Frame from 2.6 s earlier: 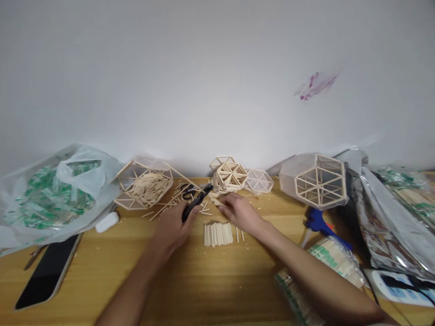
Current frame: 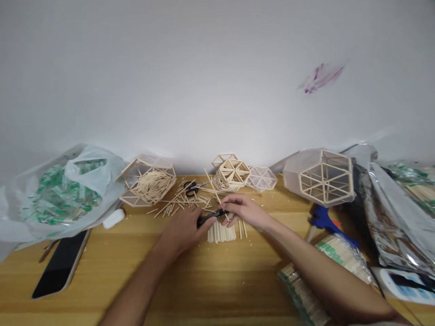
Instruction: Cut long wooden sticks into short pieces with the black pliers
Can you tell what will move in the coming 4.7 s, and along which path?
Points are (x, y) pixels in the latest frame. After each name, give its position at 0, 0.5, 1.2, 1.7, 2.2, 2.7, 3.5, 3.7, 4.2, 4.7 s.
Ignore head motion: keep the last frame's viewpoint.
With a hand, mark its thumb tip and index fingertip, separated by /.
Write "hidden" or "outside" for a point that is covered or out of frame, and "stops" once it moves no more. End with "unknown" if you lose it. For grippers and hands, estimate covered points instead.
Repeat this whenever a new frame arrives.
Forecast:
black pliers: (210, 216) (209, 214) (175, 190) (179, 191) (184, 191) (187, 191) (185, 190) (185, 190) (175, 187) (171, 187)
long wooden stick: (215, 192) (219, 190) (203, 205) (193, 225) (198, 222) (201, 222) (201, 220) (201, 220) (201, 205) (197, 205)
short wooden stick piece: hidden hidden hidden (223, 210) (225, 215) (229, 219) (237, 226) stops
left hand: (213, 217)/(203, 222) (212, 216)/(199, 222) (190, 197)/(191, 198) (193, 203)/(190, 206) (197, 204)/(195, 206) (199, 204)/(197, 207) (199, 203)/(196, 205) (198, 203)/(196, 205) (194, 196)/(191, 197) (188, 192)/(190, 194)
right hand: (217, 207)/(220, 208) (218, 204)/(221, 205) (213, 225)/(215, 227) (221, 214)/(224, 209) (221, 216)/(219, 216) (224, 220)/(227, 218) (220, 217)/(226, 220) (222, 207)/(230, 216) (230, 203)/(224, 201) (228, 202)/(219, 199)

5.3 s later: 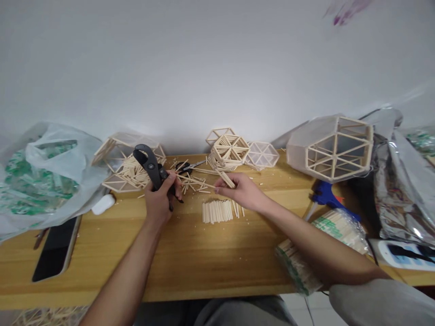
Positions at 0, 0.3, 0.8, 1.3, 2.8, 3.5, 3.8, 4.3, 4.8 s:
black pliers: (152, 168) (163, 168) (193, 182) (199, 182) stops
long wooden stick: (199, 183) (206, 173) (226, 182) (234, 202) stops
short wooden measuring block: (227, 179) (238, 165) (241, 165) (231, 175) (227, 176) stops
left hand: (178, 174)/(176, 174) (185, 177)/(182, 180) (201, 194)/(201, 195) (197, 191)/(194, 181) (197, 192)/(194, 190) stops
right hand: (214, 190)/(216, 192) (221, 173)/(222, 171) (225, 167)/(222, 173) (216, 181)/(215, 187) (211, 181)/(217, 191) stops

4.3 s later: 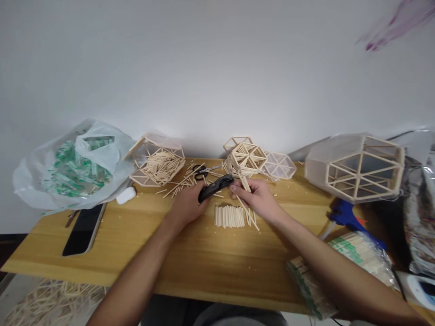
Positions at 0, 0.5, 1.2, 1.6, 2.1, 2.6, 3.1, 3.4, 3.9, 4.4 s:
black pliers: (215, 187) (216, 187) (215, 187) (216, 186) (216, 186) (214, 185) (209, 182) (179, 169) (156, 164) (160, 165)
long wooden stick: (247, 211) (247, 210) (247, 210) (248, 209) (247, 208) (242, 205) (225, 190) (210, 183) (198, 175) (200, 179)
short wooden measuring block: (245, 184) (245, 183) (245, 183) (247, 182) (245, 184) (244, 183) (249, 180) (249, 181) (233, 181) (228, 187)
left hand: (207, 195)/(206, 191) (208, 195)/(207, 192) (206, 195)/(206, 192) (207, 195)/(206, 192) (207, 195)/(207, 192) (208, 193)/(207, 189) (216, 194)/(214, 198) (202, 184)/(199, 179) (184, 172)/(180, 173) (187, 173)/(184, 175)
right hand: (229, 186)/(234, 197) (229, 185)/(233, 197) (229, 185)/(233, 197) (231, 186)/(234, 197) (230, 187)/(233, 197) (230, 185)/(232, 195) (233, 181)/(240, 182) (232, 184)/(238, 186) (234, 183)/(232, 194) (230, 190)/(226, 195)

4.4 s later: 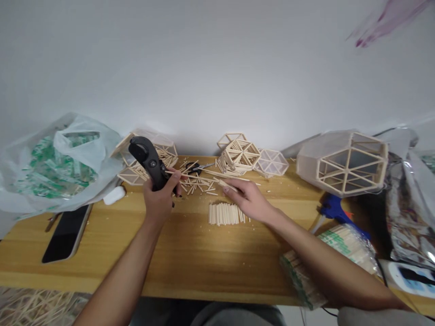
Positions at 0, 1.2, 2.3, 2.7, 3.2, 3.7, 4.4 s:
black pliers: (151, 162) (156, 163) (169, 166) (174, 169) (203, 179) (211, 184) (211, 184)
long wooden stick: (193, 177) (197, 177) (206, 183) (207, 174) (213, 165) (210, 167) (210, 167)
short wooden measuring block: (222, 184) (221, 183) (222, 188) (222, 183) (227, 176) stops
left hand: (180, 171)/(177, 173) (183, 170)/(181, 175) (191, 174)/(189, 176) (189, 175)/(190, 175) (202, 187)/(202, 167) (209, 191)/(211, 173) (211, 194)/(212, 175)
right hand: (224, 187)/(221, 193) (224, 187)/(219, 189) (221, 191)/(220, 193) (223, 187)/(221, 186) (230, 180)/(223, 178) (228, 183)/(220, 179) (228, 183)/(219, 182)

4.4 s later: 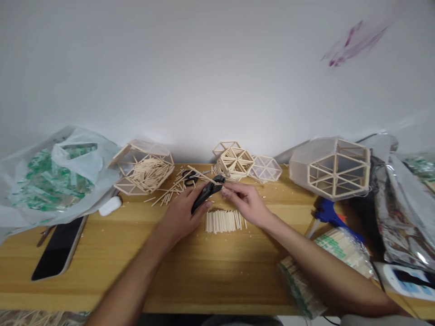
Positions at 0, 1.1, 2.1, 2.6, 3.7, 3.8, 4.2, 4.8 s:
black pliers: (207, 192) (209, 193) (198, 187) (204, 190) (208, 197) stops
long wooden stick: (205, 176) (205, 177) (199, 174) (206, 178) (208, 180) (207, 180) (208, 181) (215, 187)
short wooden measuring block: (220, 184) (220, 187) (225, 192) hidden hidden hidden hidden hidden
left hand: (208, 202)/(208, 183) (210, 204)/(211, 188) (197, 193)/(191, 199) (202, 195)/(194, 201) (205, 203)/(201, 203) (205, 203)/(201, 204) (206, 204)/(203, 204) (205, 203)/(198, 207)
right hand: (223, 190)/(215, 189) (222, 191)/(222, 203) (228, 195)/(222, 193) (224, 197)/(216, 192) (221, 194)/(226, 206) (222, 194)/(225, 206) (222, 197)/(227, 208) (227, 190)/(219, 187)

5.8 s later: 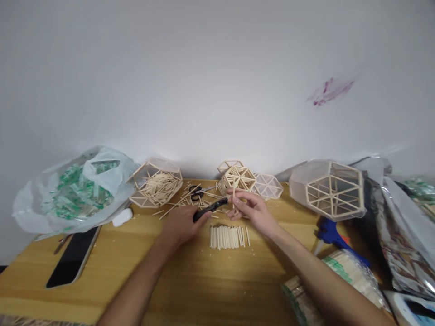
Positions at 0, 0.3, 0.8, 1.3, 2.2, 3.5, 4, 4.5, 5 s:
black pliers: (209, 208) (205, 190) (212, 180) (215, 182) (226, 194) (228, 194) (226, 193) (191, 158) (192, 157)
long wooden stick: (233, 201) (236, 195) (225, 211) hidden hidden hidden hidden hidden (190, 192)
short wooden stick piece: hidden hidden hidden hidden hidden hidden hidden (237, 221) (232, 229)
left hand: (209, 212)/(197, 220) (207, 195)/(196, 209) (219, 193)/(211, 200) (210, 192)/(198, 198) (204, 196)/(205, 192) (204, 196)/(206, 191) (206, 195)/(203, 194) (188, 173)/(178, 178) (189, 175)/(182, 180)
right hand: (230, 200)/(228, 202) (233, 193)/(231, 198) (226, 215)/(228, 215) (247, 228)/(243, 218) (232, 208)/(235, 211) (231, 204)/(234, 210) (233, 202)/(233, 204) (233, 219)/(236, 217) (227, 223)/(229, 227)

